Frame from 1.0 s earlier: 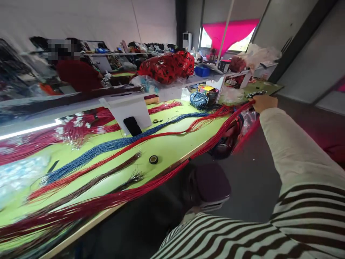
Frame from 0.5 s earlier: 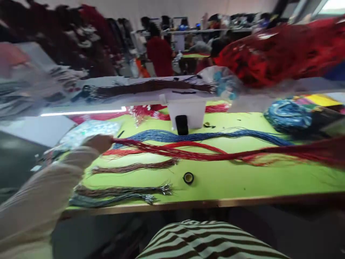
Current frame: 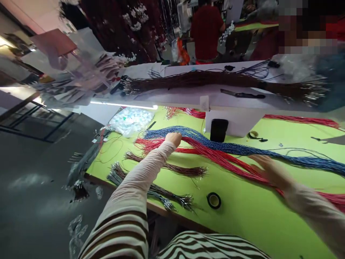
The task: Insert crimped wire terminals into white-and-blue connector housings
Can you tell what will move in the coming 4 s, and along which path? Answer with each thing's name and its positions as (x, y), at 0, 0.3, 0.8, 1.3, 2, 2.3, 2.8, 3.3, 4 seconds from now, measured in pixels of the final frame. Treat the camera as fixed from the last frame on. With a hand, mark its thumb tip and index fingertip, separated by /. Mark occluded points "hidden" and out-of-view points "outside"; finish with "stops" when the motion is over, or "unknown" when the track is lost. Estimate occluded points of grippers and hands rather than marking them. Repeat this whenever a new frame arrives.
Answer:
long pink wire bundle: (243, 167) (225, 159) (215, 155) (212, 156) (199, 148) (226, 148) (225, 154) (224, 155) (212, 153)
long red wire bundle: (232, 167) (232, 167) (232, 167) (214, 159) (221, 164) (221, 164) (221, 164) (211, 161) (206, 160)
left hand: (183, 140)/(181, 136) (175, 142)/(175, 142) (142, 137)/(144, 137) (146, 146)/(149, 147) (148, 146)/(146, 147) (150, 144)/(151, 144) (150, 143)/(151, 143) (159, 152)/(159, 152) (146, 146)/(147, 141)
right hand: (232, 156)/(231, 150) (182, 146)/(183, 142) (193, 143)/(192, 143) (192, 156)/(190, 155) (211, 155)/(210, 151) (260, 161)/(258, 160) (272, 165)/(270, 169) (259, 168)/(254, 165) (244, 164)/(238, 157)

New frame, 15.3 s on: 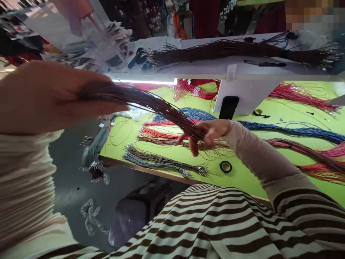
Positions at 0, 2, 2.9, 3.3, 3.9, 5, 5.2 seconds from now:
long red wire bundle: (175, 136) (175, 136) (175, 136) (197, 118) (213, 126) stops
long brown wire bundle: (221, 146) (222, 138) (223, 139) (219, 137) (219, 139) (221, 140) (221, 140)
right hand: (201, 145)/(181, 141) (232, 142)/(226, 134) (233, 143)/(227, 139) (229, 139)/(225, 134) (231, 141)/(226, 137) (231, 143)/(227, 137) (231, 144)/(227, 137)

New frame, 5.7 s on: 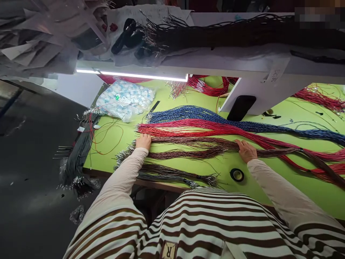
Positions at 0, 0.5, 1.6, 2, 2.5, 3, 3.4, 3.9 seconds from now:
long pink wire bundle: (236, 129) (236, 129) (242, 130) (237, 137) (234, 141) (236, 142) (236, 138) (237, 130)
long red wire bundle: (226, 132) (226, 132) (226, 132) (226, 141) (226, 144) (227, 145) (228, 140) (228, 132)
long brown wire bundle: (232, 145) (239, 144) (238, 133) (239, 140) (239, 145) (241, 148) (238, 147) (237, 144)
left hand: (149, 138)/(149, 138) (140, 139)/(142, 139) (153, 128)/(158, 121) (151, 133)/(157, 128) (149, 136)/(156, 132) (144, 136)/(150, 133) (148, 144)/(153, 142) (150, 138)/(153, 139)
right hand: (241, 147)/(236, 140) (244, 147)/(239, 139) (246, 137)/(244, 131) (247, 143)/(243, 136) (249, 150)/(242, 143) (251, 154)/(244, 146) (250, 152)/(241, 142) (250, 147)/(242, 141)

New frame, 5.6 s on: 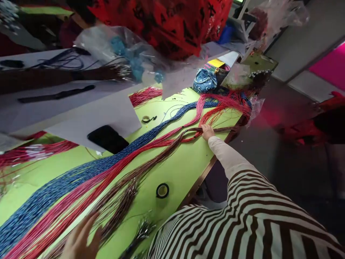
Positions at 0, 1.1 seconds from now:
long brown wire bundle: (151, 165) (175, 150)
left hand: (112, 218)/(109, 198) (203, 138)/(201, 140)

